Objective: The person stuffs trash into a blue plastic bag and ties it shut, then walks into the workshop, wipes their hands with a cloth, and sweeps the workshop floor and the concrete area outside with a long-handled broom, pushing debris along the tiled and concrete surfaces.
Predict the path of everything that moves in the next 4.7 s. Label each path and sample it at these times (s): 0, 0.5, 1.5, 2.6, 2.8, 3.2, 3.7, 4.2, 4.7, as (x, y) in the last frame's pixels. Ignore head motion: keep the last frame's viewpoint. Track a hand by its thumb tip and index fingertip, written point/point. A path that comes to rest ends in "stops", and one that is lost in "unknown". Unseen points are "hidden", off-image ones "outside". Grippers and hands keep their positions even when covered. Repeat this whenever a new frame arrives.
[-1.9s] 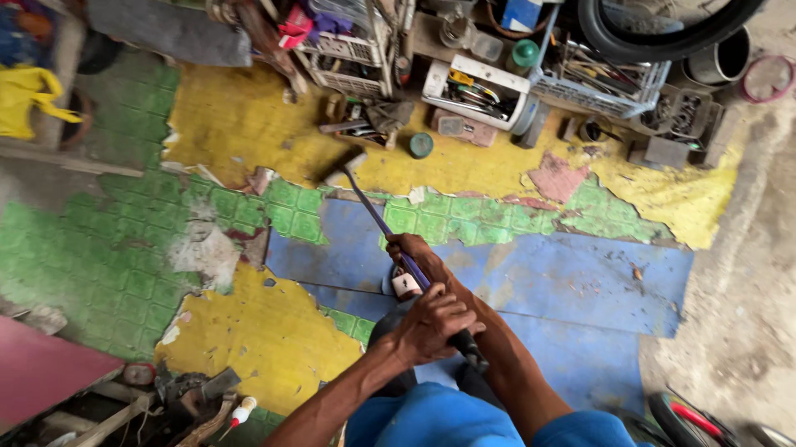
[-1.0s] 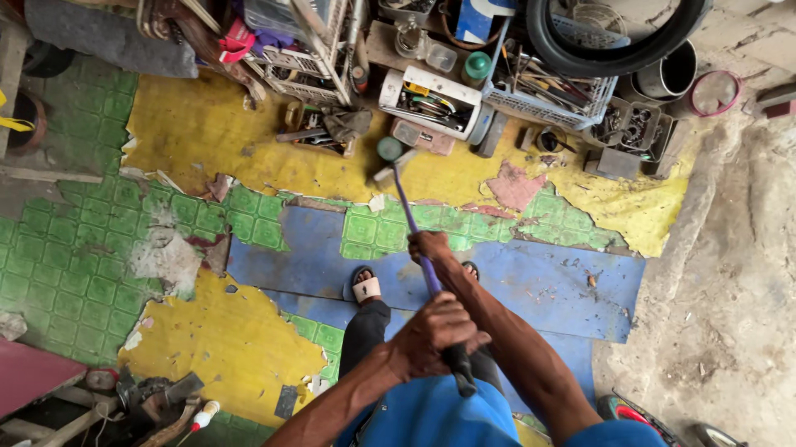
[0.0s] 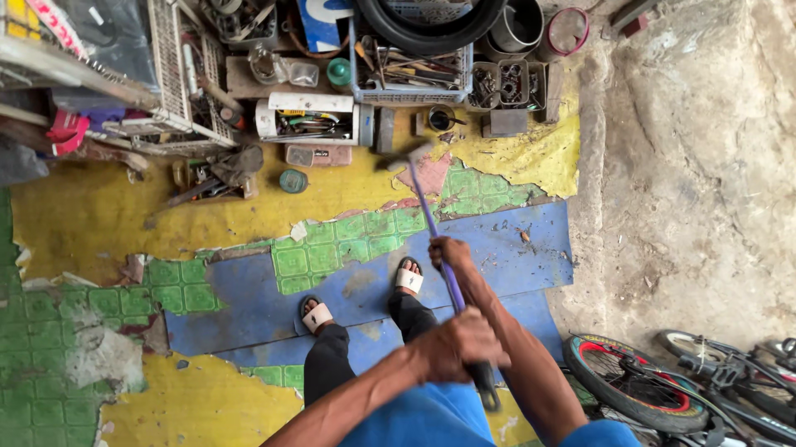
purple-handled broom: (434, 232) (497, 222) (493, 210) (542, 245) (477, 243) (532, 235) (436, 280) (472, 273) (527, 284)
left hand: (487, 368)/(503, 366) (539, 369)/(527, 361) (503, 324)/(493, 317) (580, 409)/(572, 399) (568, 395)/(579, 390) (529, 358)/(523, 351) (573, 431)/(581, 408) (573, 405)/(544, 388) outside
right hand: (429, 233)/(429, 237) (488, 224)/(488, 225) (476, 204)/(477, 209) (527, 252)/(521, 251) (469, 248)/(466, 248) (513, 234)/(509, 234) (432, 284)/(425, 285) (459, 273)/(457, 276) (512, 276)/(506, 282)

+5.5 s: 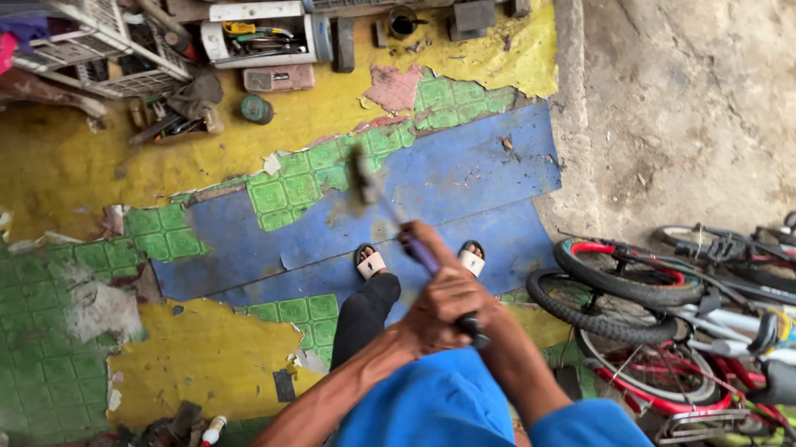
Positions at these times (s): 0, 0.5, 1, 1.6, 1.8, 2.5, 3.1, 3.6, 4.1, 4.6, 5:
purple-handled broom: (410, 241) (522, 221) (465, 280) (611, 212) (621, 231) (644, 224) (648, 232) (701, 222) (736, 232) (714, 202) (759, 180)
left hand: (483, 325)/(475, 315) (629, 365)/(635, 358) (607, 338)/(598, 333) (681, 352)/(650, 348) (750, 393)/(710, 381) (735, 277)/(700, 271) (758, 299)/(729, 304) (771, 266)/(753, 270) outside outside/(785, 253) outside
right hand: (389, 222)/(391, 232) (507, 212)/(513, 216) (432, 266)/(441, 274) (570, 204)/(564, 211) (578, 218)/(567, 224) (615, 223)/(601, 208) (587, 204)/(592, 214) (647, 192)/(641, 208) (652, 214)/(649, 229) (642, 185)/(646, 201) (680, 185)/(691, 184)

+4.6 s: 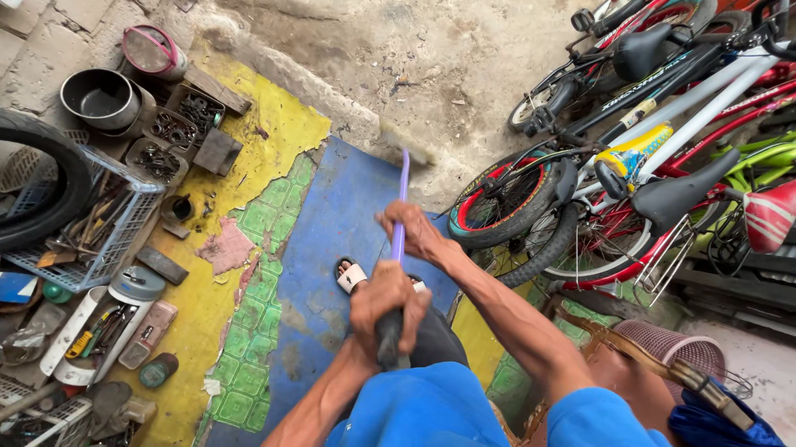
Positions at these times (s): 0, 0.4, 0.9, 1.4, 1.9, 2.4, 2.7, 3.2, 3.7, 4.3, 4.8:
purple-handled broom: (399, 230) (381, 221) (284, 254) (286, 161) (244, 168) (282, 29) (302, 82) (307, 19) (334, 11) outside outside
left hand: (422, 292)/(411, 308) (447, 288)/(428, 296) (349, 256)/(326, 279) (317, 236)/(297, 260) (318, 116)/(302, 132) (360, 25)/(344, 44) (396, 10)/outside outside/(312, 14) outside outside outside
right hand: (380, 219)/(397, 224) (379, 225)/(383, 218) (271, 244)/(282, 237) (298, 161)/(315, 171) (244, 167)/(258, 184) (295, 37)/(300, 55) (320, 111)/(323, 117) (314, 56)/(320, 48) (358, 50)/(347, 54) (367, 12)/(366, 19) outside

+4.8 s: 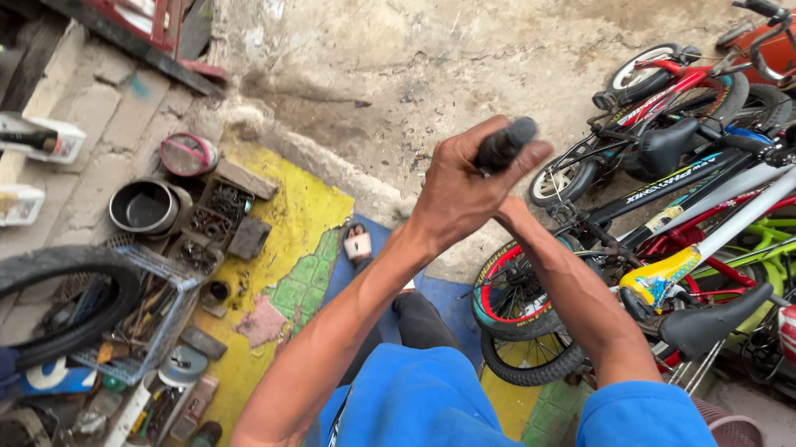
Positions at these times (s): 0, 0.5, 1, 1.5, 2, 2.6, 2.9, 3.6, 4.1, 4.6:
purple-handled broom: (493, 151) (449, 106) (418, 124) (472, 135) (461, 100) (458, 102) (463, 122) (475, 72) (518, 12) outside
left hand: (546, 157)/(516, 161) (496, 92)/(462, 106) (467, 80)/(449, 101) (502, 115)/(479, 131) (475, 97)/(459, 108) (437, 103)/(423, 117) (441, 101)/(430, 116) (489, 13)/(472, 27) outside outside
right hand: (492, 147)/(473, 156) (415, 105)/(423, 111) (450, 126)/(422, 134) (455, 136)/(463, 151) (438, 97)/(442, 110) (439, 109)/(447, 121) (447, 128)/(453, 141) (456, 78)/(457, 98) (477, 35)/(477, 50) (519, 6)/(520, 23)

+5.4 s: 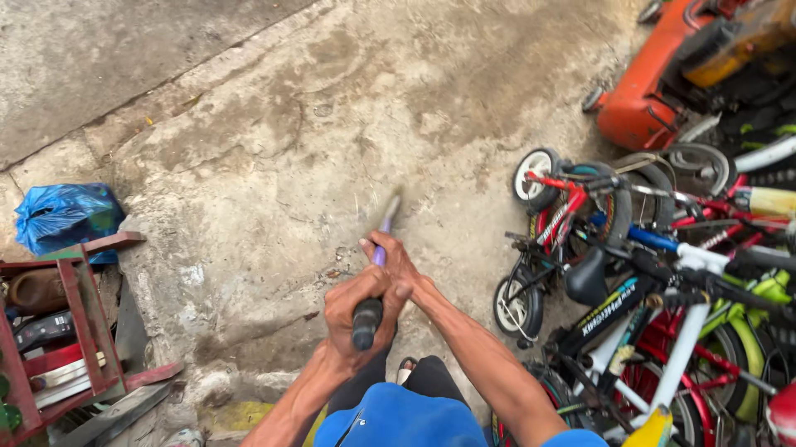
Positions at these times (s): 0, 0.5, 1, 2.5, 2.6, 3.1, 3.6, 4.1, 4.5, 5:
purple-handled broom: (379, 255) (416, 213) (361, 182) (218, 255) (239, 265) (234, 242) (257, 228) (226, 209) (281, 168) (244, 143)
left hand: (403, 283)/(385, 301) (415, 207)/(408, 227) (412, 148)/(403, 162) (114, 108)/(129, 120) (139, 114)/(136, 129) (120, 147)/(127, 155) (113, 133)/(103, 150) (106, 118)/(115, 122) (159, 42)/(142, 59) (158, 38)/(148, 43)
right hand: (363, 241)/(376, 251) (404, 203)/(416, 212) (348, 187)/(343, 181) (244, 262)/(249, 265) (265, 271)/(266, 279) (260, 244)/(262, 243) (280, 227)/(280, 226) (249, 209)/(247, 212) (291, 166)/(288, 171) (260, 147)/(256, 155)

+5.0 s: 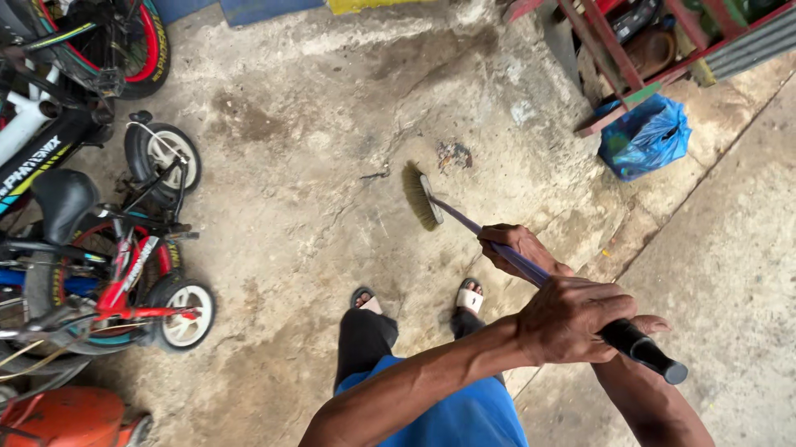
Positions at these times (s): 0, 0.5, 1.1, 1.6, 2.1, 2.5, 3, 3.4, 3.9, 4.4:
purple-handled broom: (500, 248) (531, 252) (544, 243) (551, 240) (560, 206) (656, 186) (616, 171) (703, 202) (651, 182) (743, 223)
left hand: (626, 333)/(635, 322) (756, 349)/(751, 315) (738, 380)/(738, 352) (718, 331)/(745, 321) (708, 299)/(723, 270) (754, 189)/(694, 200) (703, 167)/(653, 184) outside/(737, 218) (785, 222)/(741, 225) outside
right hand: (486, 255)/(488, 245) (497, 248)/(491, 241) (516, 228)/(511, 224) (519, 226)/(516, 221) (519, 190)/(514, 189) (612, 174)/(591, 175) (585, 141)/(567, 153) (652, 168)/(631, 183) (613, 161)/(599, 173) (663, 216)/(650, 219)

